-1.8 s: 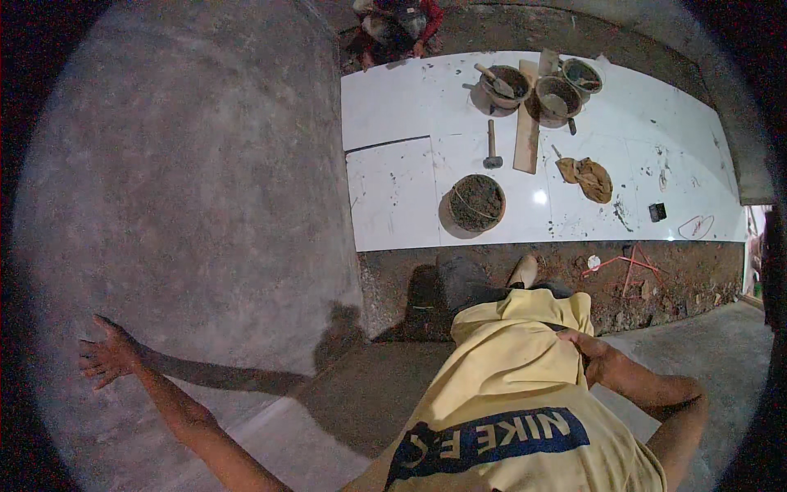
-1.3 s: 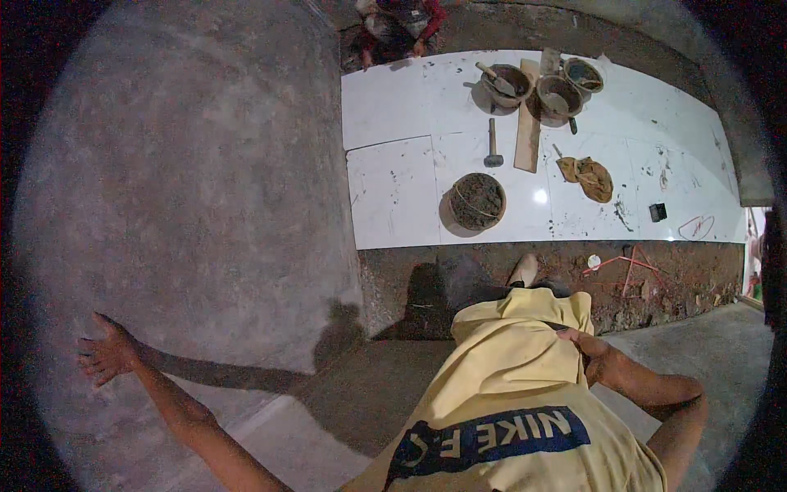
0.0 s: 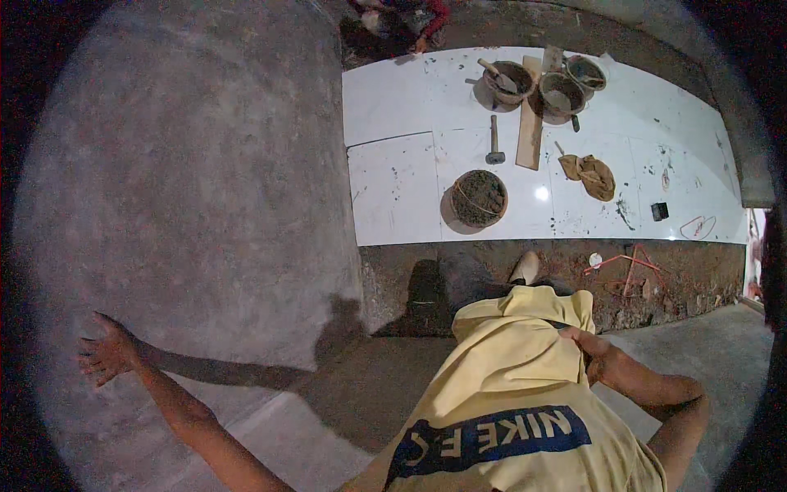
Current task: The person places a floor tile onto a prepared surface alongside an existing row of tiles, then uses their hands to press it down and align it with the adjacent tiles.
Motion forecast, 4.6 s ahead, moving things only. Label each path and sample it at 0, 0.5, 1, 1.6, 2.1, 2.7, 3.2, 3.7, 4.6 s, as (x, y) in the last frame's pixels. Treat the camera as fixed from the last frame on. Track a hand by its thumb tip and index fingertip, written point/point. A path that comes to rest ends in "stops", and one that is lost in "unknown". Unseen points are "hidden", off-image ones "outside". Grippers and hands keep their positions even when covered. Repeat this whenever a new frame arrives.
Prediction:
large white floor tile: (387, 100) (387, 100) (387, 100) (387, 100) (387, 100) (387, 100) (387, 100) (389, 103) (405, 97)
left hand: (97, 313)/(78, 340) (100, 309)/(80, 337) (96, 312)/(75, 337) (100, 327)/(80, 348) (219, 270)/(187, 270) (324, 245)/(309, 235) (367, 128)/(355, 126) (365, 112)/(342, 109) (415, 129)/(407, 122)
right hand: (562, 330)/(548, 346) (561, 330)/(547, 346) (555, 336)/(541, 353) (519, 345)/(507, 363) (468, 312)/(471, 319) (441, 153)/(453, 151) (448, 147)/(455, 140) stops

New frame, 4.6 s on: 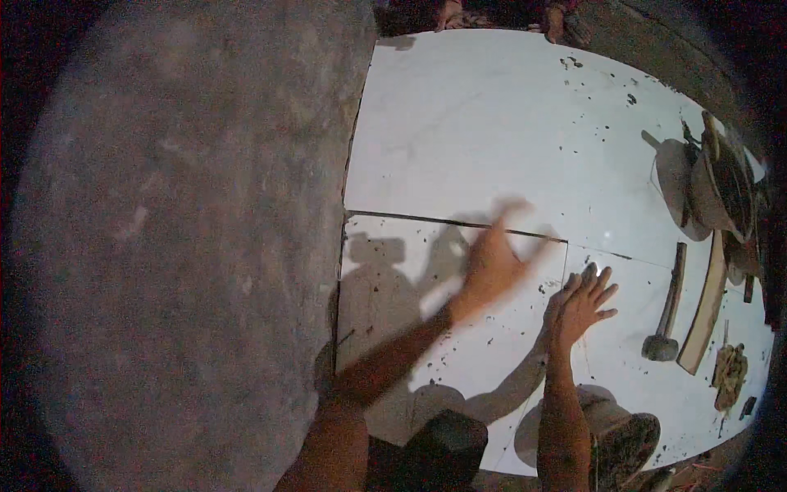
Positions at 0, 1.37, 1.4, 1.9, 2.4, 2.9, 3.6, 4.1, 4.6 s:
left hand: (547, 237)/(521, 200) (622, 424)/(618, 394) (626, 429)/(622, 399) (625, 470)/(627, 445) (630, 477)/(633, 458) (627, 483)/(632, 465) outside outside outside
right hand: (578, 277)/(597, 263) (564, 303)/(585, 294) (558, 314)/(579, 305) (490, 469)/(501, 459) (558, 484)/(555, 484) (571, 482)/(570, 491) (574, 472)/(590, 474) (569, 469)/(585, 475) (564, 467)/(580, 474)

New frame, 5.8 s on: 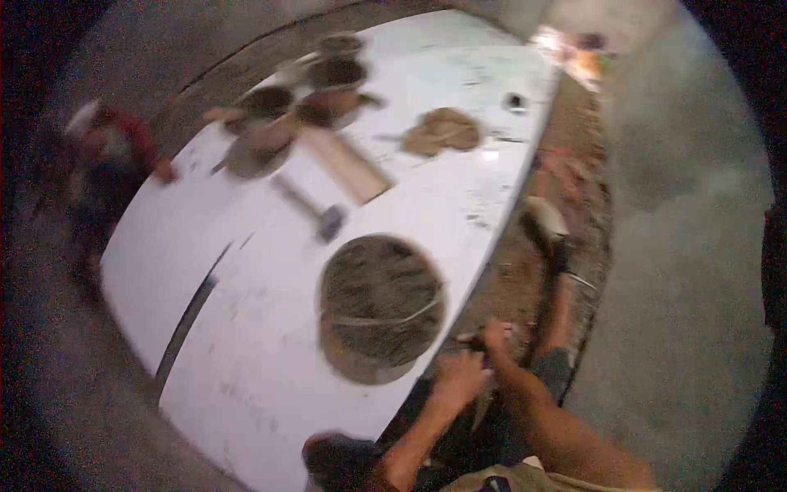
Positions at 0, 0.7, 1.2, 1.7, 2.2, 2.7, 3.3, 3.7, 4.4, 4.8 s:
left hand: (490, 373)/(476, 363) (507, 357)/(502, 332) (503, 355)/(502, 326) (503, 347)/(505, 318) (506, 351)/(504, 323) (501, 353)/(505, 325) (506, 335)/(502, 315) (509, 337)/(513, 314) (506, 352)/(500, 322) (509, 354)/(498, 325)
right hand: (467, 349)/(495, 338) (488, 359)/(486, 358) (493, 362)/(488, 360) (498, 363)/(491, 361) (501, 366)/(492, 363) (497, 365)/(487, 362) (490, 368)/(481, 364) (493, 367)/(483, 362) stops

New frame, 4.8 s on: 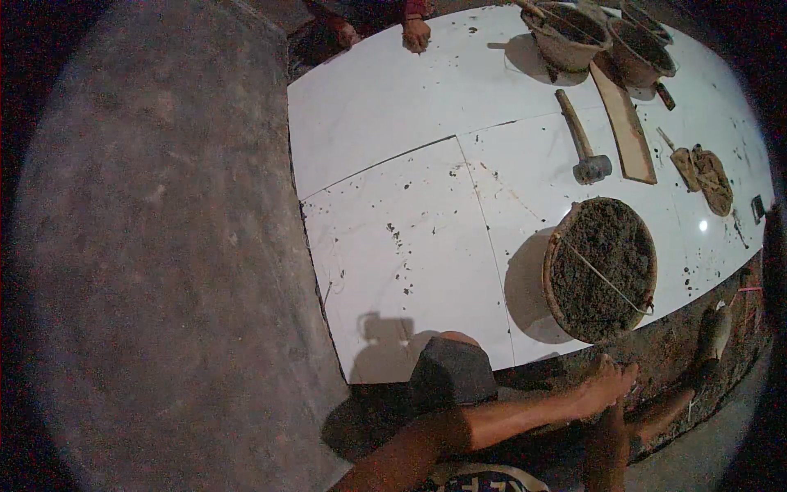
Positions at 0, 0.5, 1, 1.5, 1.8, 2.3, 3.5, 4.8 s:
large white floor tile: (359, 105) (359, 105) (359, 105) (359, 105) (365, 104) (376, 100) (361, 97) (361, 97)
left hand: (616, 399)/(631, 368) (616, 392)/(633, 362) (606, 412)/(625, 386) (484, 198)/(472, 175) (461, 166)/(452, 132) (467, 171)/(450, 134) (406, 206)/(378, 192) (381, 198)/(351, 191)
right hand: (614, 403)/(607, 390) (615, 400)/(606, 390) (617, 405)/(607, 398) (629, 369)/(632, 371) (622, 367)/(626, 373) (618, 369)/(620, 377) (618, 374)/(623, 377) (629, 372)/(633, 374)

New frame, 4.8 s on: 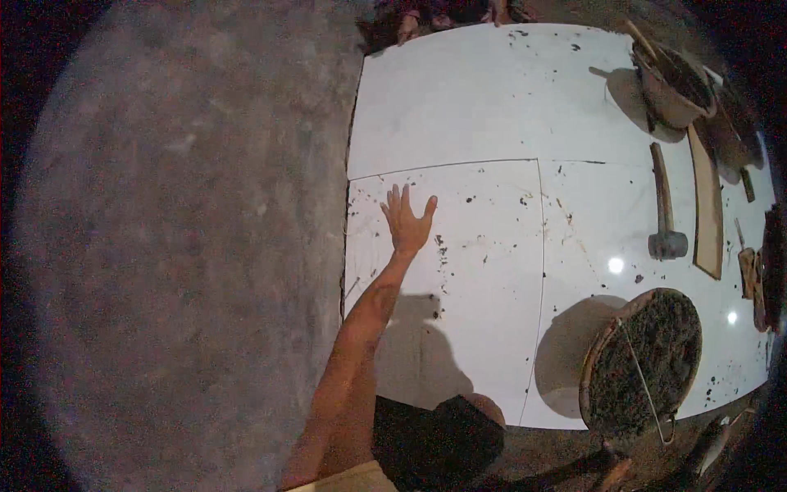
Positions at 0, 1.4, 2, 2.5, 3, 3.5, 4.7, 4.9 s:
left hand: (436, 202)/(405, 185) (435, 199)/(410, 189) (438, 204)/(426, 213) (455, 232)/(440, 233) stops
right hand: (620, 454)/(624, 456) (598, 461)/(609, 458) (492, 284)/(514, 263) stops

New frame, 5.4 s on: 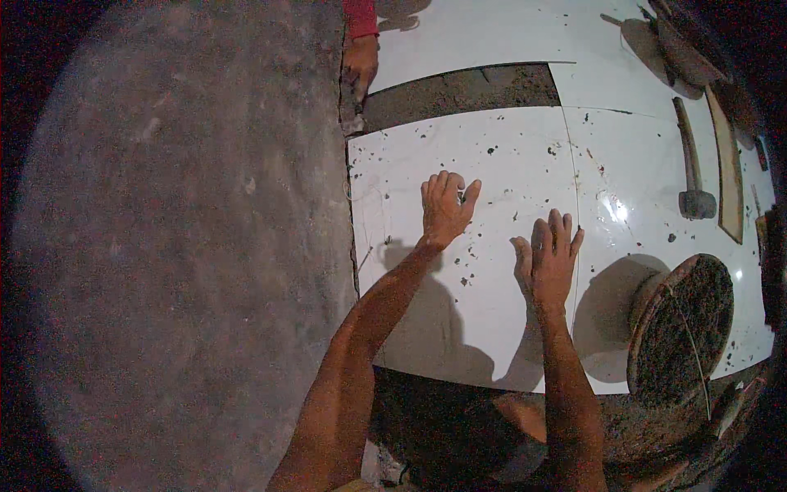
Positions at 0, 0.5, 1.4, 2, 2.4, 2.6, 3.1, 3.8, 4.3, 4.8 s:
left hand: (478, 185)/(463, 188) (478, 185)/(463, 187) (478, 185)/(463, 189) (477, 185)/(463, 187) (477, 184)/(462, 187) (477, 185)/(463, 188) (473, 186)/(459, 189) (457, 184)/(447, 189) (473, 184)/(458, 187) (476, 183)/(461, 185)

